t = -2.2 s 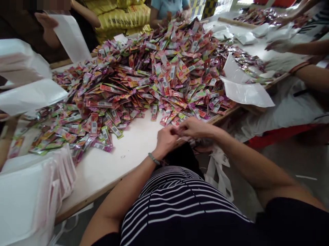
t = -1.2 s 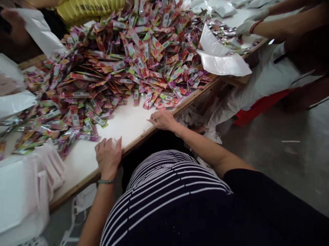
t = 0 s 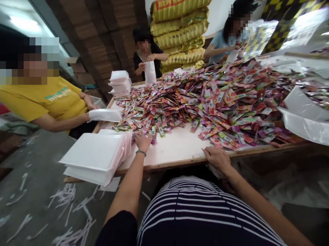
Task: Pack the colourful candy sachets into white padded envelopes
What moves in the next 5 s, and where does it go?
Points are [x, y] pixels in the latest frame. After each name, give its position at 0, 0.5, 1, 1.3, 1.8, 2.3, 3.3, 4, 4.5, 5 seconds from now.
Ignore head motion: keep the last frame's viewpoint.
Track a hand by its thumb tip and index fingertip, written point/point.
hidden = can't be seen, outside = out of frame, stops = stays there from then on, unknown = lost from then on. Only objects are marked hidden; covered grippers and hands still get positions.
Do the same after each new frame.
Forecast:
bunch of colourful candy sachets: hidden [171, 146] [170, 151] [171, 150] [172, 153] [176, 154] [172, 154] [172, 154] [172, 154] [173, 149]
left hand: [152, 134]/[143, 132] [164, 143]/[165, 140] [161, 143]/[162, 141] [165, 147]/[167, 145] [165, 147]/[168, 147] [166, 151]/[169, 149] [158, 130]/[160, 130] [156, 140]/[159, 137] [157, 137]/[160, 137] [171, 159]/[168, 141]
right hand: [203, 149]/[207, 155] [190, 148]/[188, 142] [182, 144]/[177, 147] [179, 153]/[174, 155] [195, 133]/[191, 133] [178, 147]/[178, 148] [183, 129]/[179, 126] [188, 134]/[184, 131] [183, 132]/[179, 131] [175, 153]/[169, 142]

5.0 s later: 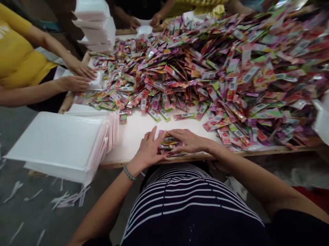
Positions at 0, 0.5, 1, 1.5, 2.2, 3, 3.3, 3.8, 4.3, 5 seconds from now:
white padded envelope: [56, 141] [56, 141] [51, 149] [56, 145] [141, 129] [143, 134] [161, 115] [145, 124] [151, 124] [152, 146]
bunch of colourful candy sachets: [169, 143] [167, 144] [163, 151] [171, 140] [173, 136] [173, 137] [179, 104] [149, 121] [141, 114] hidden
left hand: [166, 155]/[164, 134] [163, 149]/[164, 130] [92, 150]/[87, 147] [82, 153]/[85, 144] [161, 129]/[161, 130] [168, 127]/[166, 130] [153, 103]/[147, 108] [139, 115]/[130, 108] [134, 113]/[126, 110] [157, 132]/[166, 127]
right hand: [172, 148]/[165, 133] [170, 156]/[162, 136] [171, 153]/[161, 151] [175, 143]/[167, 137] [179, 138]/[172, 131] [173, 141]/[166, 136] [197, 116]/[193, 103] [158, 132]/[149, 128] [161, 115]/[159, 123] [215, 105]/[212, 104]

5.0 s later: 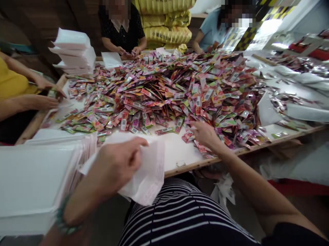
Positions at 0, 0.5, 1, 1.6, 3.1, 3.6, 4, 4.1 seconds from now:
bunch of colourful candy sachets: hidden hidden [160, 137] [157, 138] [140, 150] [136, 149] [132, 129] [132, 128]
left hand: [137, 153]/[146, 148] [156, 137]/[156, 136] [160, 133]/[161, 131] [165, 134]/[159, 130] [146, 141]/[142, 144] [141, 141]/[137, 145] [136, 133]/[129, 127] [135, 135]/[128, 128]
right hand: [189, 122]/[187, 120] [177, 141]/[171, 135] [191, 134]/[185, 135] [184, 135]/[180, 135] [166, 126]/[166, 128] [169, 139]/[164, 137] [147, 135]/[147, 131] [145, 137]/[145, 133]

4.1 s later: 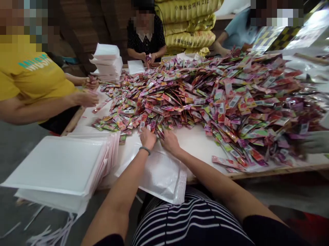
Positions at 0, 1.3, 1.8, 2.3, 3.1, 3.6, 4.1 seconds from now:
white padded envelope: [155, 171] [155, 171] [154, 167] [152, 168] [145, 164] [162, 143] [165, 131]
bunch of colourful candy sachets: [152, 129] [180, 138] hidden hidden [175, 154] [166, 132] [152, 125]
left hand: [154, 136]/[148, 128] [167, 128]/[185, 130] [175, 179]/[181, 170] [172, 183]/[177, 179] [170, 172]/[173, 147] [163, 141]/[149, 115] [171, 145]/[161, 126]
right hand: [163, 139]/[163, 134] [179, 144]/[176, 132] unknown

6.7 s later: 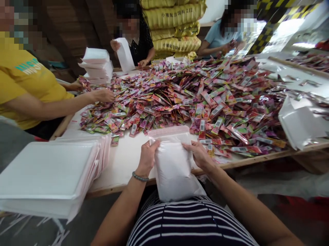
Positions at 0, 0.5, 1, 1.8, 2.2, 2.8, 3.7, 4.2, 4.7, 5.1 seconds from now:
white padded envelope: [174, 166] [184, 167] [181, 162] [177, 169] [178, 171] [177, 171] [195, 139] hidden hidden hidden
bunch of colourful candy sachets: hidden hidden hidden hidden hidden hidden hidden hidden [138, 127] [155, 143]
left hand: [162, 140]/[161, 140] [175, 138]/[174, 138] [173, 141]/[169, 137] [155, 153]/[159, 150] [157, 161]/[162, 156] [157, 159]/[156, 168] unknown
right hand: [182, 143]/[181, 146] [174, 126]/[171, 127] [200, 149]/[197, 141] [187, 145]/[181, 146] [190, 153]/[182, 153] [181, 158]/[173, 148] [206, 123]/[205, 125] [242, 76]/[239, 78] [147, 131]/[144, 128] [164, 141]/[161, 141]

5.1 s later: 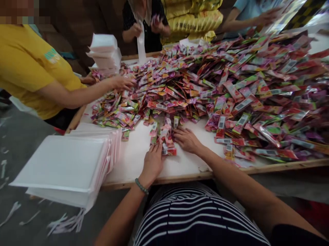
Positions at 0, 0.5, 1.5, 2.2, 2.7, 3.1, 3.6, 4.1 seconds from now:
bunch of colourful candy sachets: [166, 139] [168, 150] [177, 154] [183, 163] [174, 163] [174, 163] [175, 160] [178, 160]
left hand: [161, 155]/[162, 143] [158, 141]/[154, 137] [172, 155]/[172, 152] [179, 164]/[182, 161] [171, 134]/[175, 127] [165, 137]/[167, 136] [173, 149]/[174, 148] [175, 153]/[178, 147]
right hand: [175, 138]/[172, 136] [175, 141]/[169, 140] [185, 145]/[180, 142] [178, 155]/[175, 153] [189, 141]/[182, 139] [185, 149]/[179, 147] [177, 131]/[174, 131] [179, 138]/[173, 138]

